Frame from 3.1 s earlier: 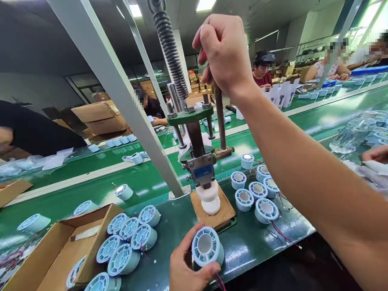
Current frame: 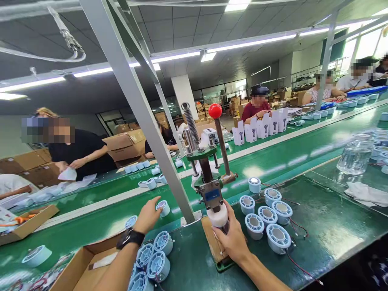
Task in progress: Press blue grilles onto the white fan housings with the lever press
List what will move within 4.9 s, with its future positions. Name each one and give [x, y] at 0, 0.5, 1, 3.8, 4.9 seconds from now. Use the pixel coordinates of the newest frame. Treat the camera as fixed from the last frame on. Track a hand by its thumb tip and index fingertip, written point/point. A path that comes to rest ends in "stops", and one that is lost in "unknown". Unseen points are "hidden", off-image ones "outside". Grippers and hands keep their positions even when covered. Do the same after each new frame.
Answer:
light blue fan housing with grille: [221, 229] hidden hidden hidden [302, 220]
light blue fan housing: [162, 208] [170, 200] [197, 272] hidden outside
left hand: [161, 206]/[160, 198] [172, 201]/[169, 199] [196, 261]/[197, 261] outside/[156, 285] outside/[205, 273]

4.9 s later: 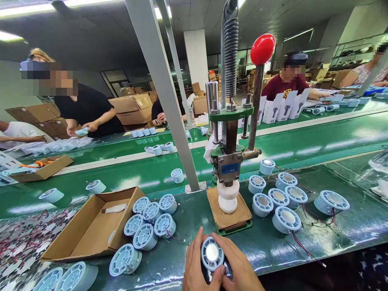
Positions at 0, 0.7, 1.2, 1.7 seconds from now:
light blue fan housing: [212, 257] [229, 207] [225, 210] [225, 210]
light blue fan housing: [177, 175] [177, 175] [177, 175] [167, 191]
press lever with red knob: [257, 97] [252, 107] [250, 110] [247, 113]
left hand: [213, 265]/[203, 233] [237, 201]/[230, 186] [175, 172]/[175, 166] [181, 175]/[177, 169]
right hand: [226, 274]/[210, 237] [245, 41]/[229, 52] unknown

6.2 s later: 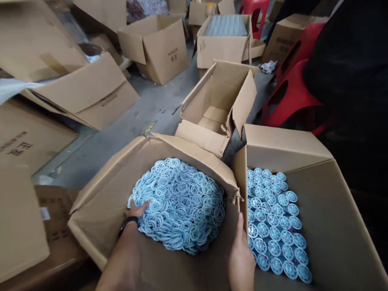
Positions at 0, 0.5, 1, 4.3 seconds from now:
right hand: [240, 246]/[241, 217] [237, 244]/[241, 215] [238, 243]/[242, 217] [172, 248]/[177, 250]

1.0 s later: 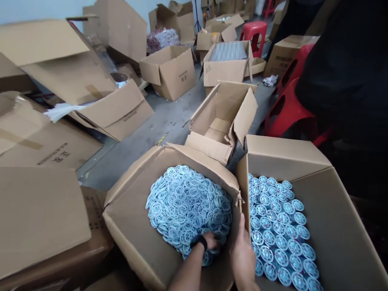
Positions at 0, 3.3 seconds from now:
left hand: [216, 230]/[213, 229] outside/[169, 267]
right hand: [241, 240]/[244, 216] [185, 232]/[189, 236]

